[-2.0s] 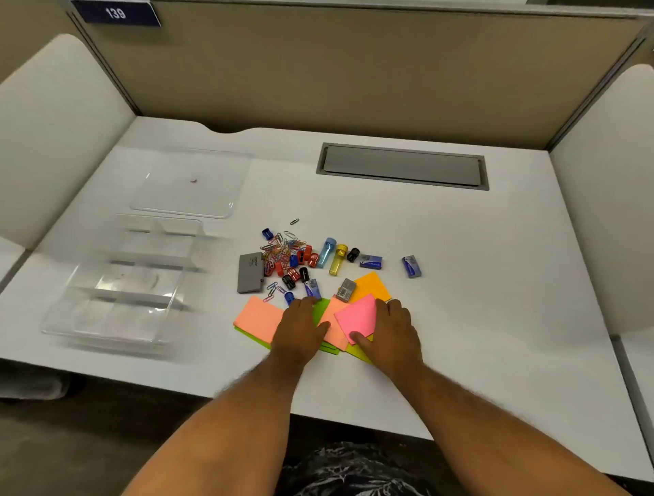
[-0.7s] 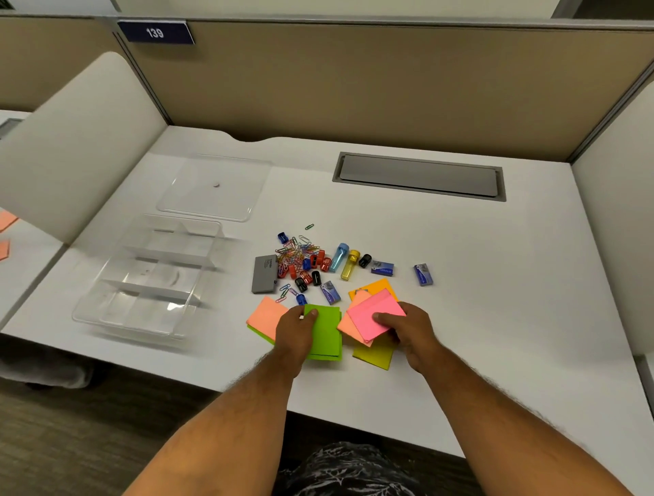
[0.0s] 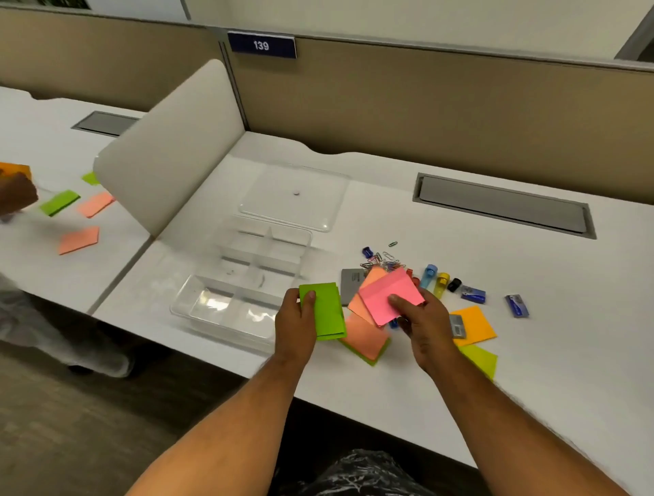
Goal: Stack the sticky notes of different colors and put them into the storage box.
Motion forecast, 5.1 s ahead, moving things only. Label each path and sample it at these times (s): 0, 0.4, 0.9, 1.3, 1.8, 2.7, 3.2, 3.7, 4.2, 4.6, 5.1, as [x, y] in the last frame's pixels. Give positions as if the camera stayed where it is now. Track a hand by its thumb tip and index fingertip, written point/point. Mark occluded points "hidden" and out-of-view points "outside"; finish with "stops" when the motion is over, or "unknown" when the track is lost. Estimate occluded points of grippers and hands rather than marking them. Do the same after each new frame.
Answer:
green sticky notes: [322, 311] [228, 295] [237, 301] [244, 318] [246, 324] [251, 298] hidden hidden hidden hidden hidden
pink and peach sticky notes: [389, 297] [275, 280] [254, 296] [255, 297] [255, 304] [254, 319] stops
peach and green sticky notes: [365, 339] [365, 339] [365, 339] [365, 339] [365, 339] [365, 339] [365, 339] [367, 338] [384, 358] [394, 367] [415, 351]
left hand: [307, 291]/[310, 301] [205, 286]/[207, 275] [224, 294]/[229, 280] [229, 296]/[230, 284] [229, 300]/[234, 293] [233, 301]/[232, 286] [302, 308]/[309, 300] [362, 337]/[352, 310] [378, 360]/[363, 337] [382, 360]/[378, 355] [408, 347]/[398, 336]
right hand: [388, 299]/[401, 287] [270, 280]/[279, 264] [255, 289]/[255, 271] [258, 297]/[256, 280] [273, 299]/[263, 292] [281, 299]/[276, 298] [345, 323]/[344, 316] [391, 358]/[397, 340] [392, 376]/[399, 342] [404, 380]/[406, 352] [457, 370]/[477, 342]

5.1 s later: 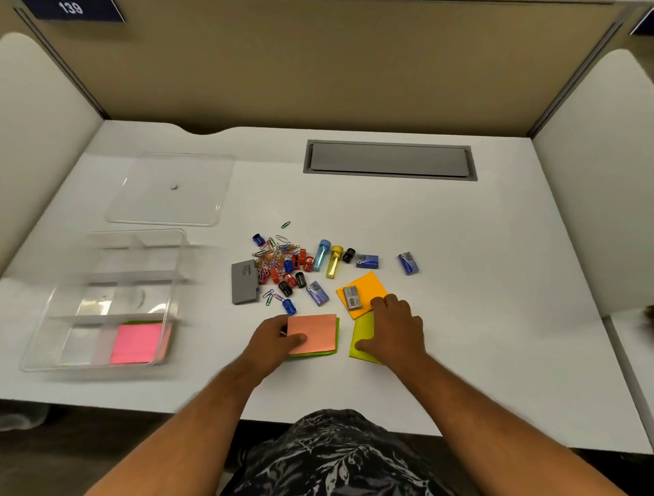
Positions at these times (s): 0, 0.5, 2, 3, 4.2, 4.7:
peach and green sticky notes: [313, 334] [315, 332] [319, 327] [76, 327] [82, 331] hidden
yellow sticky notes: [367, 336] [377, 344] [387, 297] [147, 326] [125, 344] [127, 345]
orange sticky notes: [364, 295] [370, 300] [374, 299] [152, 301] [133, 327] [135, 325]
left hand: [304, 333]/[297, 323] [307, 333]/[302, 323] [306, 329]/[300, 320] [104, 321]/[113, 307] [96, 329]/[107, 327] [100, 337]/[109, 320]
right hand: [355, 342]/[372, 309] [378, 336]/[388, 330] [385, 299]/[396, 274] [144, 325]/[164, 289] [141, 330]/[138, 327] [141, 327]/[139, 321]

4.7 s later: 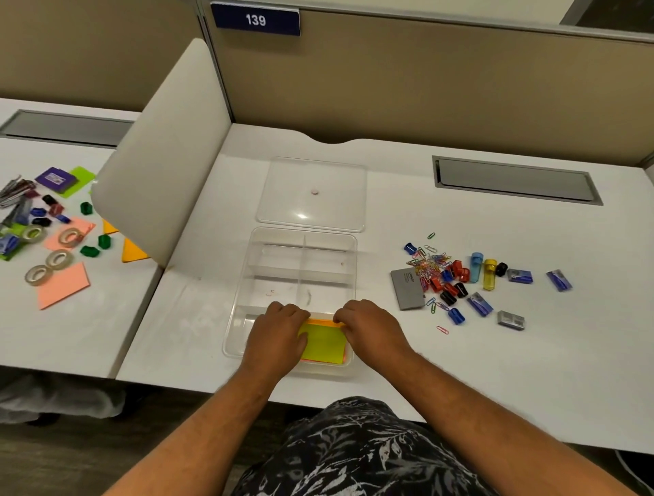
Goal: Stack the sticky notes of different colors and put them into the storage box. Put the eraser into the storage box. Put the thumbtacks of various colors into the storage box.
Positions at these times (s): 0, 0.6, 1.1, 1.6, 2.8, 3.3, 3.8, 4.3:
flat gray and purple case: [408, 288] [407, 288] [405, 288] [385, 263] [329, 260] stops
left hand: [304, 334]/[306, 318] [366, 306]/[366, 297] [405, 297]/[399, 275] [375, 255]/[378, 241] [329, 264]/[317, 246] [356, 264]/[356, 247] [433, 296]/[432, 280] [445, 285]/[444, 282]
right hand: [345, 326]/[337, 320] [409, 307]/[421, 283] [413, 299]/[423, 274] [407, 264]/[405, 256] [353, 253]/[348, 246] [385, 270]/[383, 259] [459, 310]/[461, 298] [471, 302]/[463, 286]

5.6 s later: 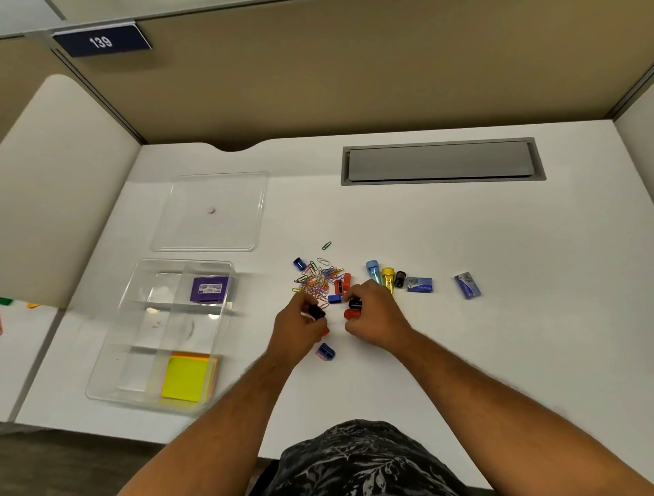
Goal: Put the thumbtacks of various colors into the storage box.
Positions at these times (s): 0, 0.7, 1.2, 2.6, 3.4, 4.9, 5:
handful of black, red and blue sharpeners: [316, 313] [304, 329] [323, 348] [166, 282] stops
handful of red and black sharpeners: [354, 309] [353, 311] [356, 307] [175, 280] [157, 299] stops
left hand: [323, 321]/[318, 306] [324, 335]/[310, 332] [334, 358]/[320, 344] [138, 288]/[142, 284] [117, 279]/[127, 282] [296, 272]/[304, 265] [298, 271]/[300, 259]
right hand: [345, 323]/[344, 296] [352, 307]/[344, 303] [354, 300]/[342, 290] [158, 271]/[156, 276] [145, 277]/[150, 272] [346, 292]/[347, 287] [352, 294]/[351, 289]

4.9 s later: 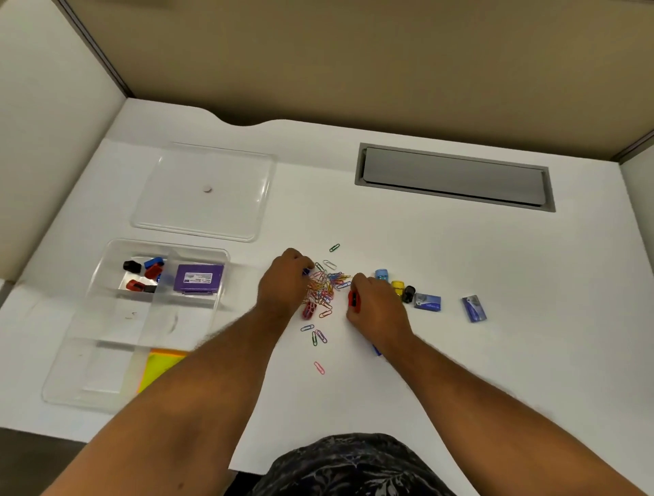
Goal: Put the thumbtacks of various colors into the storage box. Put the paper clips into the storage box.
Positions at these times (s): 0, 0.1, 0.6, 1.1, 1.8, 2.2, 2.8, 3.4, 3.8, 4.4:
handful of blue and red sharpeners: [306, 271] [304, 269] [300, 309] [303, 305] [309, 309] [291, 310] [134, 301] [137, 272] [139, 278] [139, 278]
handful of red sharpeners: [355, 298] [361, 300] [387, 299] [357, 304] [346, 303] [324, 296] [158, 299] [144, 273] [148, 274] [153, 275]
left hand: [303, 273]/[311, 265] [305, 272]/[308, 260] [306, 312]/[299, 306] [319, 307]/[307, 307] [321, 316]/[307, 301] [292, 310]/[292, 302] [103, 293]/[113, 294] [92, 266]/[106, 264] [151, 265]/[151, 253] [292, 311]/[287, 274]
right hand: [356, 302]/[357, 297] [361, 305]/[362, 300] [394, 296]/[387, 290] [347, 298]/[365, 294] [340, 305]/[349, 285] [310, 289]/[310, 286] [122, 292]/[124, 294] [127, 260]/[119, 261] [194, 278]/[196, 275] [319, 297]/[328, 267]

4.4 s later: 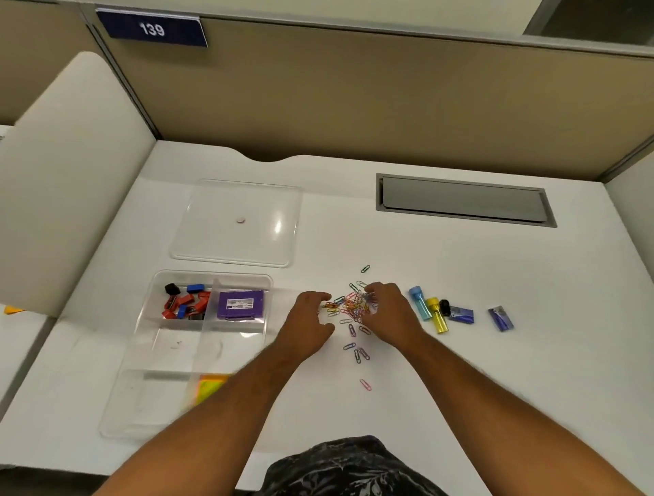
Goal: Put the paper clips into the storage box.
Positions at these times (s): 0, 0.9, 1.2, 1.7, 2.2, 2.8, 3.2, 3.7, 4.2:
large bunch of colored paper clips: [350, 306] [355, 337] [349, 328] [340, 324] [251, 327] [232, 351] stops
small bunch of colored paper clips: hidden hidden hidden [342, 337] [342, 337] [342, 337] [342, 337] [368, 340] [359, 339]
left hand: [339, 331]/[329, 296] [375, 360]/[346, 307] [350, 331]/[351, 321] [338, 329]/[334, 322] [246, 337]/[243, 328] [234, 338]/[236, 330] [314, 346]/[317, 322] [345, 356]/[349, 323] [329, 347]/[334, 312]
right hand: [362, 316]/[366, 288] [359, 356]/[352, 316] [360, 331]/[353, 322] [354, 325]/[348, 318] [257, 328]/[254, 320] [276, 327]/[270, 317] [360, 315]/[346, 292] [397, 336]/[388, 322] [374, 338]/[365, 330]

